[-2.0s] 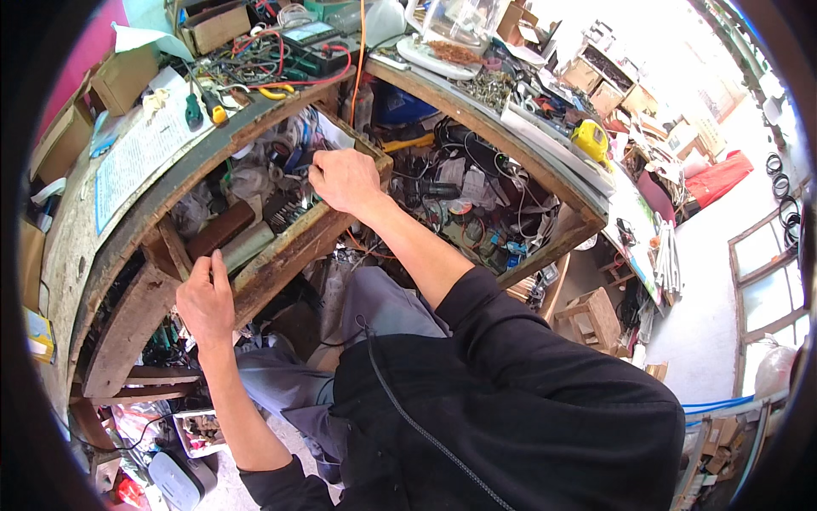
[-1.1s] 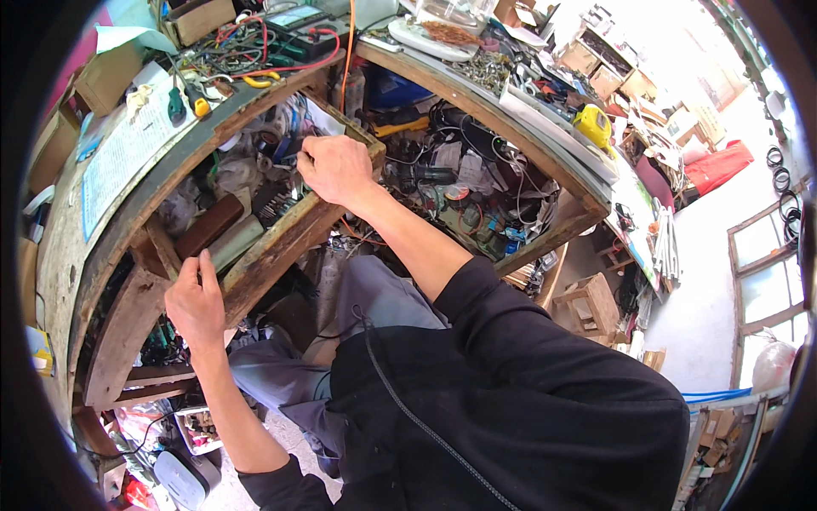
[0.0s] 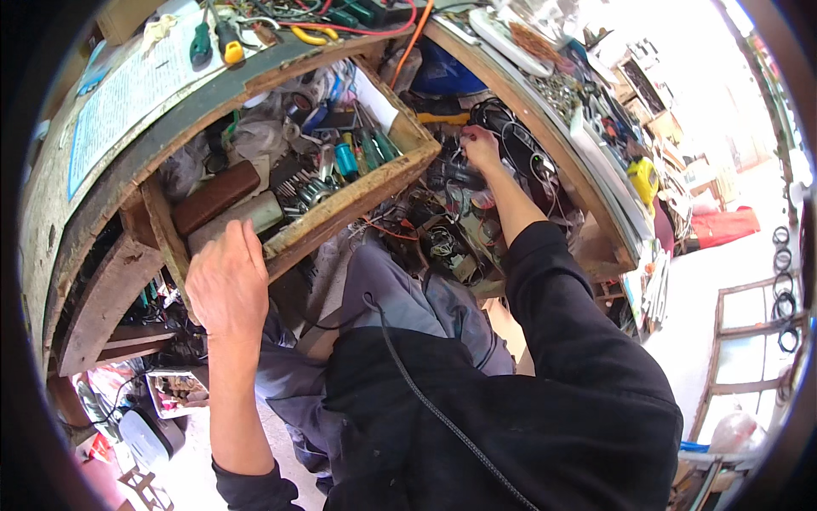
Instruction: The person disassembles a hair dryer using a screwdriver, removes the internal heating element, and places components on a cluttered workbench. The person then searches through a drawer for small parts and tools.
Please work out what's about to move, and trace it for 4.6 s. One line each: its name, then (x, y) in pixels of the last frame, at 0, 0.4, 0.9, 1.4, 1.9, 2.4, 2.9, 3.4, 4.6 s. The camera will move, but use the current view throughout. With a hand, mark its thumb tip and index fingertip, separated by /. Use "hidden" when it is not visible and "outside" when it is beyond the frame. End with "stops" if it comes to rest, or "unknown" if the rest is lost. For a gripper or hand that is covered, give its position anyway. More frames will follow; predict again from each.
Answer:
right hand: (460, 139)/(461, 133) (446, 162)/(458, 139) (448, 159)/(456, 141) (449, 158)/(459, 135) (448, 162)/(457, 134) (448, 156)/(457, 134) (454, 177)/(457, 167) (450, 156)/(457, 154) (462, 151)/(468, 147)

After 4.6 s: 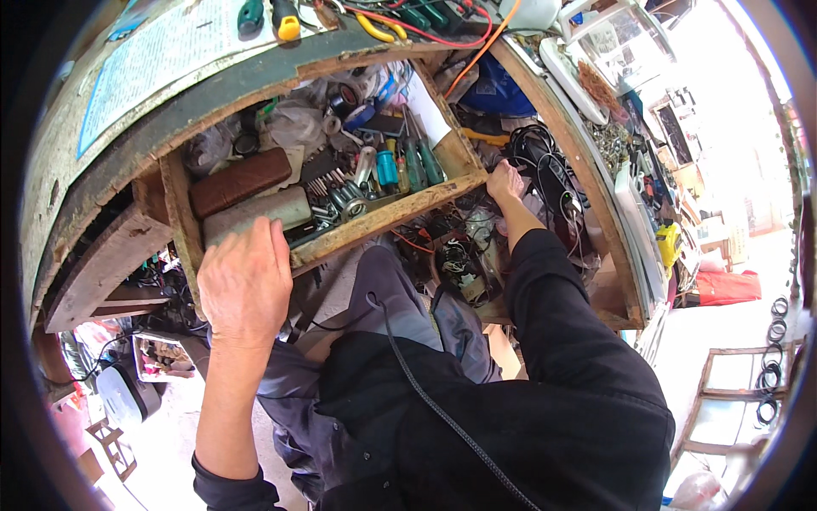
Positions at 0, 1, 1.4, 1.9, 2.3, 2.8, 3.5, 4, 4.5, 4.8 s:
wooden tool drawer: (322, 164) (319, 174) (316, 169) (318, 169) (323, 170) (316, 173) (327, 170) (319, 172) (313, 173) (308, 179)
left hand: (277, 224)/(263, 244) (284, 214)/(268, 234) (291, 217)/(272, 233) (261, 210)/(248, 207) (259, 215)/(250, 217) (253, 213)/(239, 222) (258, 220)/(246, 212) (256, 206)/(245, 184) (235, 201)/(221, 180) (111, 293)/(152, 233)
right hand: (495, 173)/(500, 169) (477, 203)/(492, 177) (419, 262)/(411, 253) (366, 269)/(350, 263) (314, 184)/(298, 181) unknown

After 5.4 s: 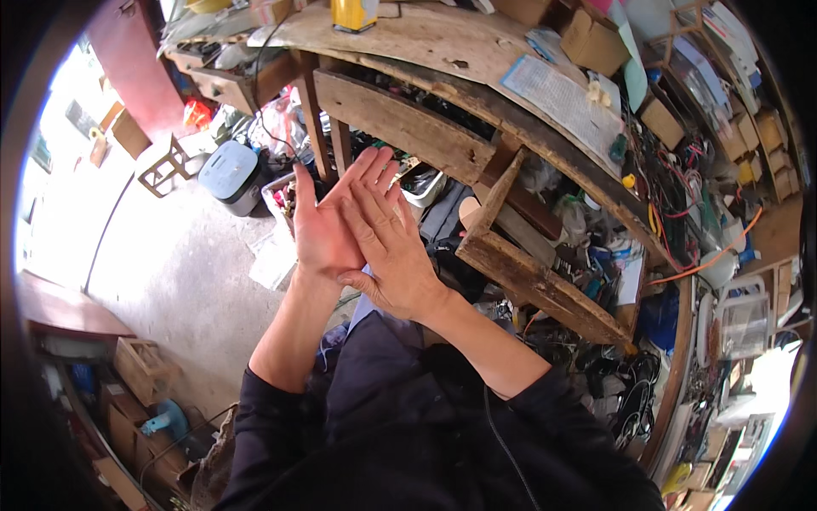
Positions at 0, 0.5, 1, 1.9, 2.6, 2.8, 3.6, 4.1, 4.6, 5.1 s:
left hand: (284, 168)/(369, 148) (375, 239)/(409, 250) (373, 259)/(352, 283) (370, 265)/(370, 285) (472, 254)/(476, 237) (508, 246)/(509, 234) (503, 238)/(507, 235) stops
right hand: (332, 286)/(345, 200) (417, 275)/(427, 238) (491, 311)/(491, 306) (592, 242)/(592, 228) (554, 258)/(557, 252) (555, 257)/(558, 252) (546, 283)/(549, 273) (545, 274)/(551, 266) stops

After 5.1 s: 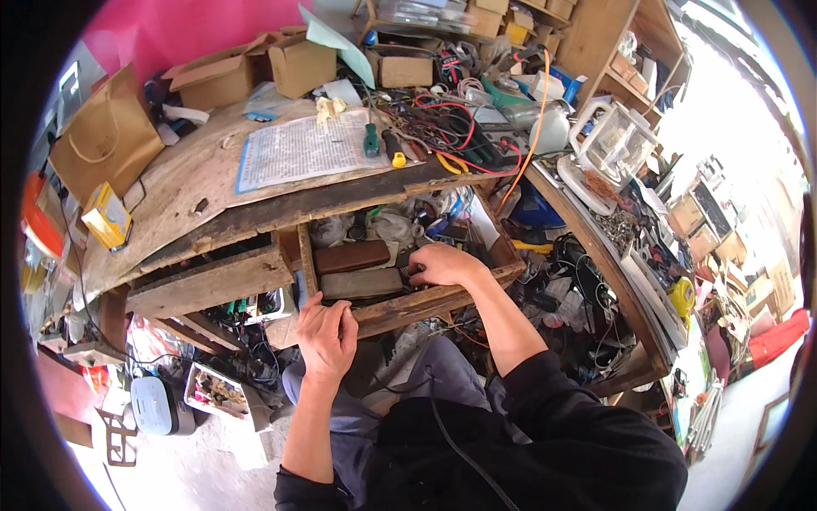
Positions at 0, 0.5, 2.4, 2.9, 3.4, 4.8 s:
left hand: (347, 310)/(349, 306) (367, 308)/(363, 308) (377, 317)/(359, 293) stops
right hand: (413, 282)/(414, 271) (422, 242)/(413, 228) unknown

